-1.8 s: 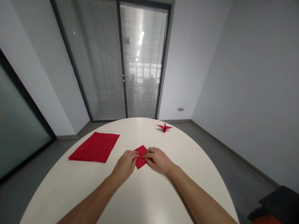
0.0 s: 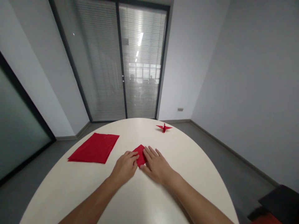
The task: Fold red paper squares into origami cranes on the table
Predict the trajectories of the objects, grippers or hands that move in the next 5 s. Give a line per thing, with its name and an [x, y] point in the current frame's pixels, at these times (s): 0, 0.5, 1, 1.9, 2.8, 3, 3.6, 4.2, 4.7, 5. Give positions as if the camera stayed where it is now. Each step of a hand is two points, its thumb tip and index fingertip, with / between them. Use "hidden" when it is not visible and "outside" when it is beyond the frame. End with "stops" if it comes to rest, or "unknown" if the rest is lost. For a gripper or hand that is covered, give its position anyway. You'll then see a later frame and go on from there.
left hand: [135, 161]/[141, 157] [135, 161]/[141, 157] [133, 160]/[139, 155] [140, 164]/[143, 155] [137, 158]/[139, 150] [135, 159]/[140, 151] [136, 156]/[138, 159] [135, 159]/[139, 159] [135, 154]/[137, 156] [135, 153]/[137, 154]
right hand: [141, 166]/[143, 151] [140, 168]/[142, 154] [143, 164]/[145, 165] [145, 159]/[141, 150] [149, 155]/[145, 150] [149, 155]/[145, 151] [150, 154]/[147, 156] [151, 155]/[148, 156] [150, 151]/[148, 152] [150, 154]/[147, 152]

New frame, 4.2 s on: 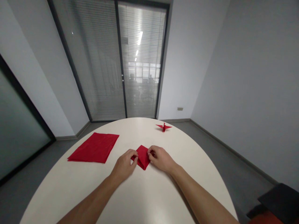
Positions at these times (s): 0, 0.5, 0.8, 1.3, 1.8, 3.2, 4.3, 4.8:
left hand: [135, 158]/[139, 158] [135, 154]/[137, 155] [134, 152]/[137, 153] [134, 155]/[135, 156] [134, 154]/[134, 153] [135, 157]/[138, 152] [134, 157]/[137, 155] [138, 159]/[142, 152]
right hand: [151, 154]/[148, 155] [150, 150]/[148, 151] [149, 153]/[147, 151] [149, 150]/[149, 149] [149, 151]/[147, 150] [142, 158]/[145, 156] [137, 172]/[140, 154] [138, 174]/[139, 154]

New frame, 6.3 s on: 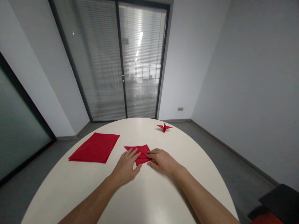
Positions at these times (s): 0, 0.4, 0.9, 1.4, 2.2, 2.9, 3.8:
left hand: [140, 163]/[141, 153] [140, 163]/[141, 153] [135, 157]/[138, 153] [135, 153]/[136, 151] [135, 155]/[139, 150] [140, 163]/[147, 156] [139, 162]/[142, 156]
right hand: [149, 162]/[146, 158] [149, 159]/[148, 162] [151, 153]/[150, 155] [150, 151]/[148, 152] [150, 150]/[150, 154] [145, 160]/[143, 151] [145, 165]/[145, 158]

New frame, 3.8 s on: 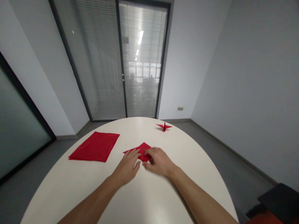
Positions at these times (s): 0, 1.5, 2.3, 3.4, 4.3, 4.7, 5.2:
left hand: [139, 161]/[142, 155] [139, 160]/[145, 157] [139, 159]/[140, 153] [142, 166]/[144, 157] [141, 166]/[148, 159] [141, 167]/[148, 160] [141, 167]/[147, 156]
right hand: [145, 164]/[145, 157] [148, 157]/[144, 158] [146, 163]/[141, 165] [150, 156]/[147, 151] [155, 155]/[147, 154] [153, 156]/[148, 155] [150, 158]/[148, 154]

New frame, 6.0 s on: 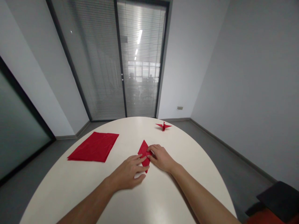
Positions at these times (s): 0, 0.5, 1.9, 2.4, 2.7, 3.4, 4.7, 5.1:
left hand: [143, 176]/[151, 168] [143, 177]/[150, 170] [142, 166]/[145, 156] [140, 165]/[143, 155] [140, 165]/[142, 154] [141, 166]/[143, 152] [137, 162]/[141, 163] [136, 156]/[139, 156]
right hand: [149, 156]/[148, 153] [149, 152]/[148, 153] [148, 158]/[144, 153] [143, 167]/[144, 150] [144, 172]/[143, 150] [145, 160]/[143, 147] [149, 155]/[148, 157] [150, 163]/[145, 156]

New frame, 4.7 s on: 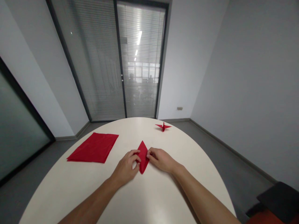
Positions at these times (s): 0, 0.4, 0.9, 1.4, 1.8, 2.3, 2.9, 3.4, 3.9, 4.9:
partly folded red origami paper: [143, 157] [142, 157] [143, 161] [143, 164] [144, 164] [145, 164] [143, 164] [145, 163] [145, 164] [146, 167]
left hand: [137, 162]/[141, 163] [136, 157]/[139, 157] [136, 159]/[139, 158] [136, 156]/[135, 156] [138, 156]/[137, 156] [139, 156]/[139, 157] [134, 155]/[133, 155] [137, 154]/[138, 151] [138, 154]/[139, 150] [139, 154]/[141, 155]
right hand: [148, 155]/[148, 158] [150, 164]/[145, 157] [149, 157]/[145, 156] [147, 156]/[147, 155] [147, 155]/[148, 154] [147, 155]/[149, 155] [147, 157]/[147, 155] [148, 153]/[150, 153] [147, 154]/[148, 153] [144, 158]/[142, 145]

